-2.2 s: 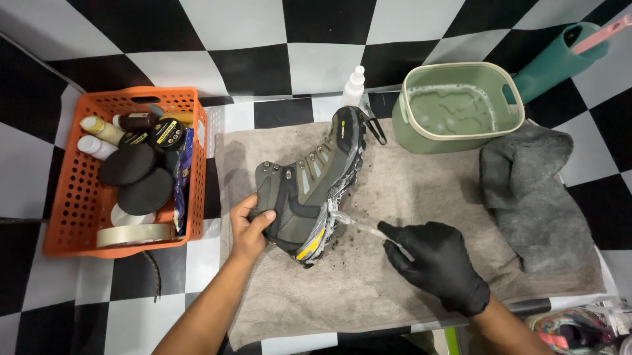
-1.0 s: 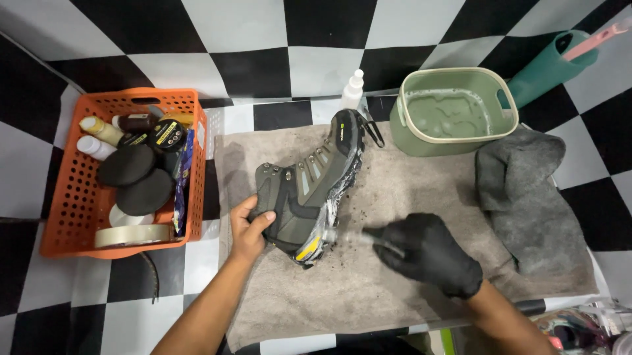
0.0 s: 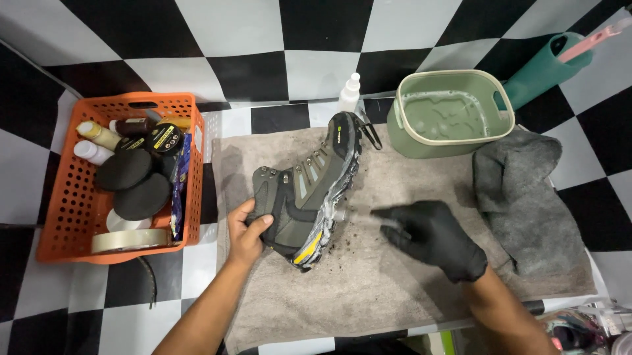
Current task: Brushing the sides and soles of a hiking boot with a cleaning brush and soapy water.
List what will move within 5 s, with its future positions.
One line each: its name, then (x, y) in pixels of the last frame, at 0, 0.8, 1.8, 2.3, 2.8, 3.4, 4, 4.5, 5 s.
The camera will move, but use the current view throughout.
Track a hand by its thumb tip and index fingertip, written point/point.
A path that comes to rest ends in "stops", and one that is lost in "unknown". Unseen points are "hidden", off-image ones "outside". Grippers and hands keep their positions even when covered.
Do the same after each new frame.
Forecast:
grey hiking boot with black and yellow sole: (306, 194) (307, 195) (306, 193) (307, 194) (306, 195) (306, 194) (315, 215) stops
clear plastic toothbrush: (371, 217) (371, 212) (368, 199) (370, 212) (370, 214) (452, 122) (415, 187) (404, 202) (389, 233)
left hand: (274, 216)/(274, 204) (274, 216)/(273, 204) (275, 216)/(274, 208) (274, 217)/(273, 206) (274, 216)/(274, 204) (270, 218)/(273, 209) (262, 234)/(257, 229) (264, 235)/(263, 222) (265, 233)/(263, 227)
right hand: (384, 222)/(379, 206) (387, 226)/(378, 208) (385, 215)/(377, 200) (385, 219)/(379, 202) (388, 221)/(380, 205) (466, 128)/(471, 138) (437, 201)/(428, 183) (415, 226)/(414, 216) (401, 245)/(405, 242)

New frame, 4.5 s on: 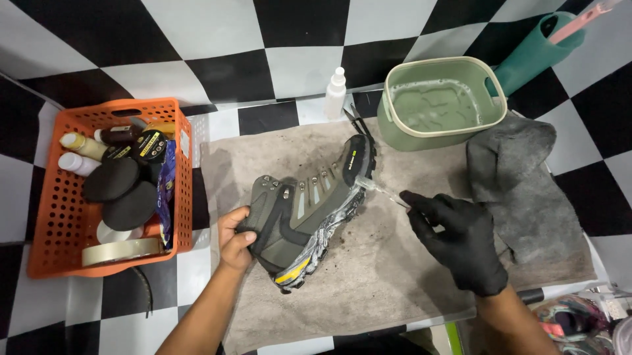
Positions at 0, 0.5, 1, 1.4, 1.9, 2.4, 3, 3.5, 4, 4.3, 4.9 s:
clear plastic toothbrush: (393, 198) (379, 231) (394, 207) (387, 218) (392, 214) (392, 212) (404, 177) (405, 192) (408, 186) (412, 176) (389, 208)
right hand: (405, 223)/(403, 212) (392, 242)/(395, 239) (404, 218)/(402, 211) (400, 223)/(398, 221) (404, 220)/(402, 216) (403, 217)/(401, 207) (415, 190)/(411, 174) (410, 194)/(405, 184) (413, 201)/(414, 189) (417, 194)/(417, 180) (402, 217)/(405, 214)

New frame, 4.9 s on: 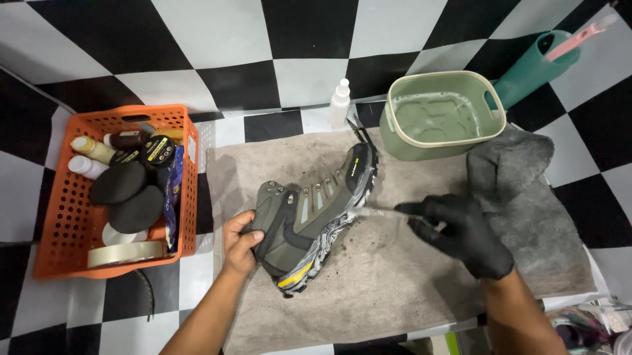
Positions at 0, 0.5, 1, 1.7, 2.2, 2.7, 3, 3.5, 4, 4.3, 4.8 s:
clear plastic toothbrush: (391, 214) (433, 148) (449, 111) (403, 174) (392, 198) (401, 201) (399, 203) (382, 224) (390, 213) (406, 178) (390, 223)
right hand: (403, 222)/(407, 220) (446, 151)/(443, 141) (461, 114)/(458, 123) (414, 178)/(410, 164) (413, 196)/(407, 181) (409, 205)/(405, 190) (406, 208)/(406, 193) (397, 233)/(394, 224) (404, 213)/(419, 222) (417, 184)/(415, 174) (403, 225)/(418, 232)

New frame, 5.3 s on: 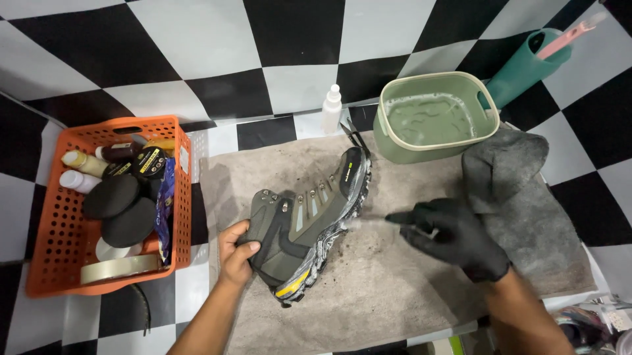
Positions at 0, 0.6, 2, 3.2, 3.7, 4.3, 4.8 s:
clear plastic toothbrush: (380, 224) (402, 191) (403, 185) (397, 196) (390, 197) (396, 193) (450, 118)
right hand: (398, 229)/(395, 223) (410, 204)/(405, 190) (409, 202)/(406, 191) (410, 205)/(405, 193) (403, 208)/(400, 198) (411, 203)/(408, 197) (449, 119)/(451, 125)

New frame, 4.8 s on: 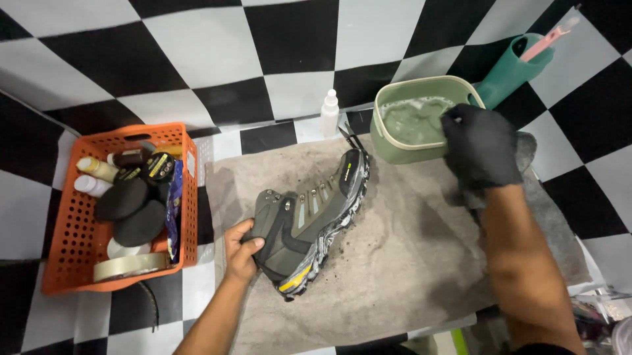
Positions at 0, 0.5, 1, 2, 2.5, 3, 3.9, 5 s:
clear plastic toothbrush: (441, 117) (401, 214) (355, 253) (344, 278) (361, 253) (357, 246) (425, 187) (396, 167)
left hand: (263, 241)/(259, 240) (261, 241)/(257, 242) (262, 242)/(255, 245) (262, 241)/(257, 244) (263, 242)/(262, 238) (263, 236)/(270, 223) (264, 228)/(265, 224) (267, 220)/(266, 216)
right hand: (440, 119)/(443, 125) (425, 228)/(416, 213) (364, 270)/(356, 256) (365, 277)/(372, 283) (373, 265)/(375, 258) (371, 262)/(379, 263) (436, 203)/(438, 196) (410, 169)/(408, 187)

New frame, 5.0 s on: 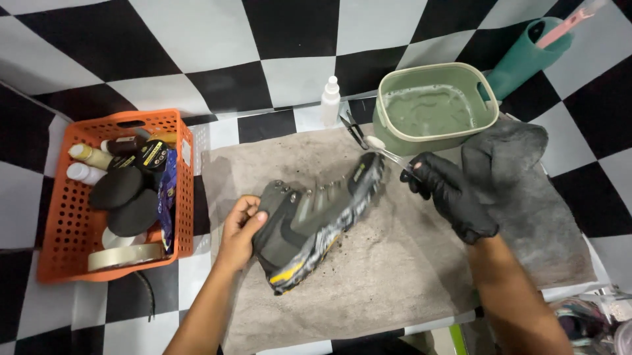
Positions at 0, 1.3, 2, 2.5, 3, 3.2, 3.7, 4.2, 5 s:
grey hiking boot with black and yellow sole: (312, 224) (303, 182) (307, 193) (309, 197) stops
clear plastic toothbrush: (398, 161) (393, 160) (349, 179) (350, 184) (343, 193) (340, 203) (349, 193) (351, 202) (343, 184)
left hand: (263, 212)/(262, 208) (283, 247)/(265, 182) (286, 259)/(267, 187) (288, 267)/(270, 191) (289, 266)/(272, 192) (287, 267)/(270, 192) (285, 269)/(270, 192) (282, 270)/(269, 191) (288, 267)/(272, 192)
right hand: (413, 164)/(410, 182) (413, 173)/(406, 162) (367, 199)/(361, 186) (360, 201)/(358, 192) (363, 202)/(360, 191) (363, 203)/(360, 192) (371, 195)/(369, 184) (370, 203)/(368, 190) (362, 200)/(360, 187)

